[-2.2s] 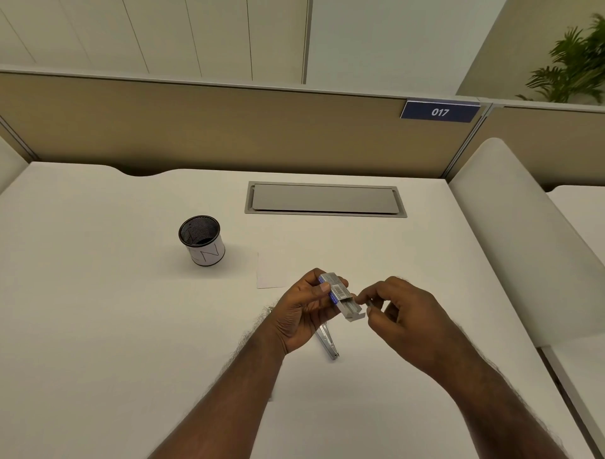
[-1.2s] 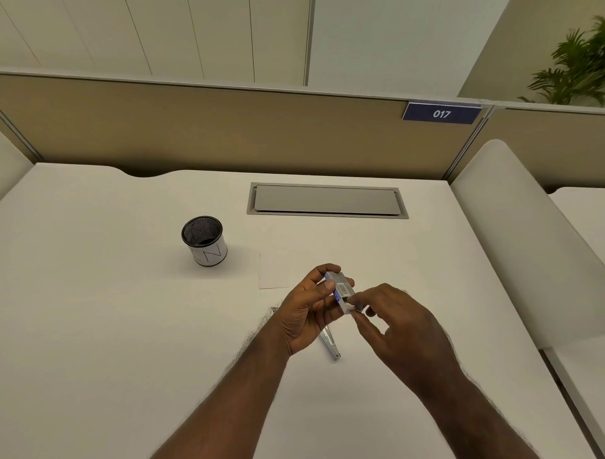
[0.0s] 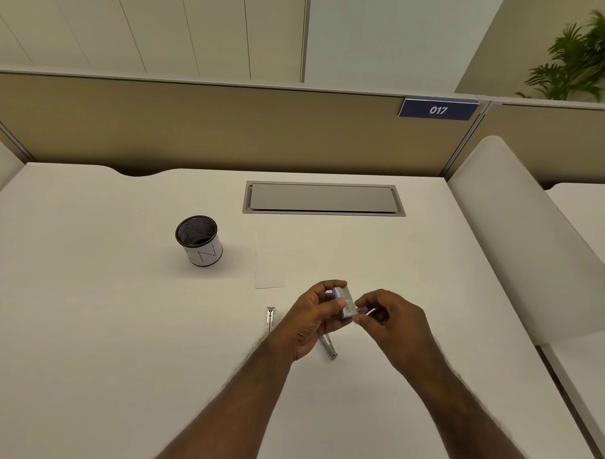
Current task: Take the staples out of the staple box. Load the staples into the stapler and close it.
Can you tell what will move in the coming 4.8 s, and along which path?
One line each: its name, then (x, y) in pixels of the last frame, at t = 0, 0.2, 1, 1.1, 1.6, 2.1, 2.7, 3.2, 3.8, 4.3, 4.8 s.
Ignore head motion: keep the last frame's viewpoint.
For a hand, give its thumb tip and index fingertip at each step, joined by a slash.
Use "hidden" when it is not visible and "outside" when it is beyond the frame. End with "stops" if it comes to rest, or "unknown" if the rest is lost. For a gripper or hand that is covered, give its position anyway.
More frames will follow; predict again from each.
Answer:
small blue and white staple box: (345, 302) (342, 311) (358, 318) (360, 319) (360, 319) (360, 319) (360, 319) (360, 319) hidden hidden hidden
strip of metal staples: (364, 310) (365, 322) (374, 345) (369, 343) hidden hidden hidden hidden (278, 302) hidden hidden
metal stapler with grey tip: (269, 323) (269, 323) (269, 323) (269, 323) (269, 323) (269, 323) (220, 343) (215, 337) (195, 328) (209, 330) (200, 337)
left hand: (345, 302)/(348, 286) (343, 311)/(347, 296) (360, 306)/(365, 294) (356, 299)/(363, 287) (256, 318)/(247, 290) (261, 337)/(262, 313) (267, 329)/(275, 329) (267, 325)/(266, 323) (268, 302)/(279, 292) (278, 305)/(292, 301) (283, 307)/(297, 303)
right hand: (356, 317)/(357, 309) (360, 329)/(359, 317) (372, 352)/(368, 337) (366, 348)/(364, 334) (281, 345)/(278, 342) (272, 332)/(268, 328) (272, 332)/(266, 329) (273, 323)/(270, 320) (284, 303)/(276, 297) (283, 304)/(271, 290) (287, 314)/(278, 295)

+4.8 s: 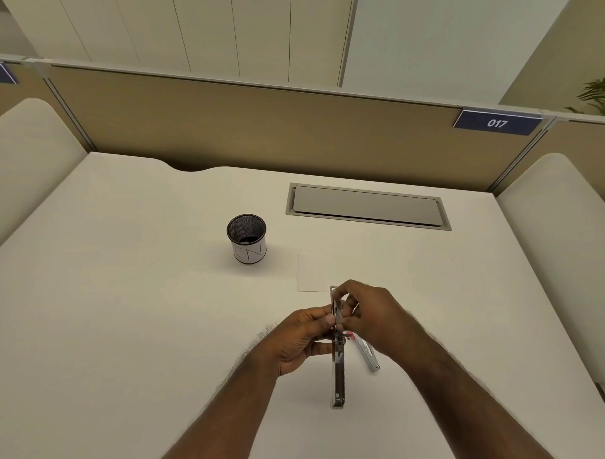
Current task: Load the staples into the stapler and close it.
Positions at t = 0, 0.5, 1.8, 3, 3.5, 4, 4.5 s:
metal stapler with grey tip: (338, 346) (339, 349) (343, 347) (337, 317) (332, 322) (326, 332) (319, 357)
left hand: (337, 314)/(349, 311) (337, 318)/(349, 311) (339, 315)/(348, 311) (333, 309)/(340, 307) (333, 319)/(336, 303) (321, 317)/(334, 319) (312, 342)/(328, 346)
right hand: (339, 321)/(332, 301) (339, 320)/(339, 299) (345, 316)/(342, 316) (345, 310)/(351, 298) (335, 317)/(326, 310) (312, 327)/(324, 327) (306, 350)/(318, 356)

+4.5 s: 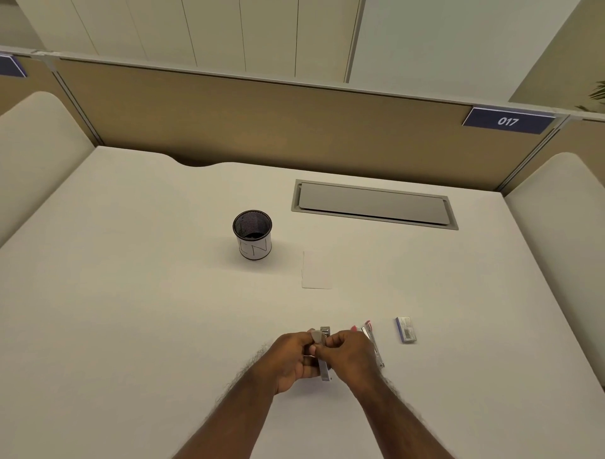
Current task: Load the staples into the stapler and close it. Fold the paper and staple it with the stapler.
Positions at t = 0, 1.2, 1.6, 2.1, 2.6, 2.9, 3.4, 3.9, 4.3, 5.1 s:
small white paper: (317, 270) (317, 270) (318, 271) (320, 283) (320, 267) (327, 275) (328, 282) (319, 281) (317, 280) (320, 285)
left hand: (317, 339)/(333, 344) (315, 292)/(311, 283) (319, 287)/(312, 274) (314, 286)/(312, 282) (304, 272)/(312, 277) (304, 275)/(318, 283) (311, 285)/(321, 282) (307, 283)/(324, 275) (315, 282)/(324, 279) (314, 284)/(324, 282)
right hand: (311, 347)/(323, 353) (305, 355)/(319, 348) (306, 348)/(318, 342) (303, 325)/(318, 323) (339, 284)/(346, 277) (341, 280)/(339, 276) (346, 285)/(350, 272) (314, 303)/(326, 273) (313, 305)/(321, 276) (333, 290)/(331, 289)

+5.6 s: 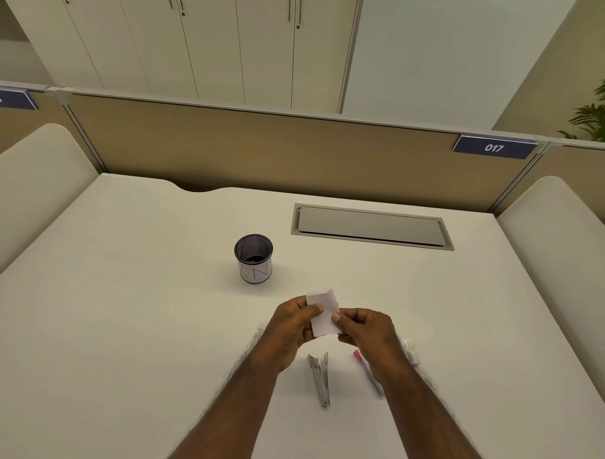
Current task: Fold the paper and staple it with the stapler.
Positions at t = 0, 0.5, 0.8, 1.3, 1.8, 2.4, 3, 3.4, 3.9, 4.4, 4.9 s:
metal stapler with grey tip: (320, 379) (320, 379) (320, 379) (320, 379) (320, 369) (342, 334) (336, 310) (327, 310) (328, 311) (330, 313) (328, 345)
small white paper: (323, 312) (320, 323) (320, 323) (324, 321) (317, 309) (306, 307) (314, 303) (322, 311) (323, 312) (322, 311) (304, 296)
left hand: (321, 306)/(328, 300) (326, 300)/(326, 300) (326, 300)/(328, 301) (318, 314)/(326, 309) (307, 304)/(311, 299) (296, 302)/(298, 295) (305, 294)/(310, 289) (314, 300)/(320, 295) (315, 302)/(322, 298) (313, 301)/(320, 297) (299, 295)/(298, 290)
right hand: (334, 316)/(334, 313) (328, 323)/(329, 321) (327, 324)/(329, 325) (336, 323)/(336, 325) (306, 381)/(326, 355) (340, 342)/(339, 326) (331, 312)/(329, 306) (324, 307)/(325, 312) (323, 307)/(328, 316) (325, 309)/(327, 318) (318, 340)/(331, 340)

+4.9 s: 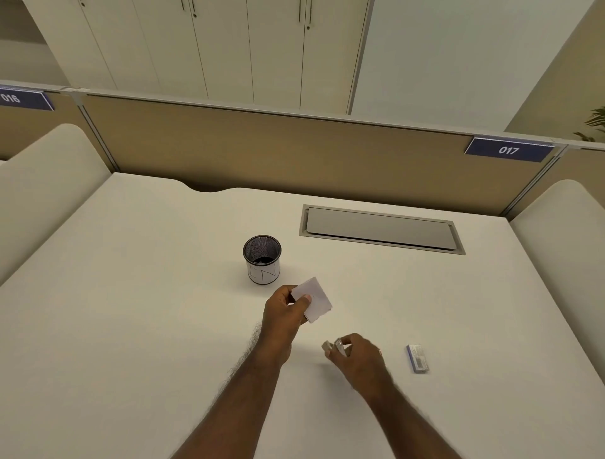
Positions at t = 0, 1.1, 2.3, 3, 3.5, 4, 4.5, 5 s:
metal stapler with grey tip: (336, 348) (346, 393) stops
small white paper: (312, 299) (343, 226) (410, 67) (420, 84) (405, 107) (359, 166) (337, 244) (327, 284)
left hand: (307, 297)/(306, 293) (322, 219)/(332, 220) (383, 69)/(414, 56) (413, 76)/(417, 70) (392, 111)/(358, 88) (362, 177)/(373, 168) (329, 229)/(339, 227) (301, 276)/(313, 261)
right hand: (325, 344)/(339, 344) (357, 224)/(352, 218) (448, 65)/(466, 35) (453, 66)/(433, 61) (425, 109)/(426, 94) (350, 203)/(355, 169) (355, 238)/(357, 218) (344, 285)/(339, 277)

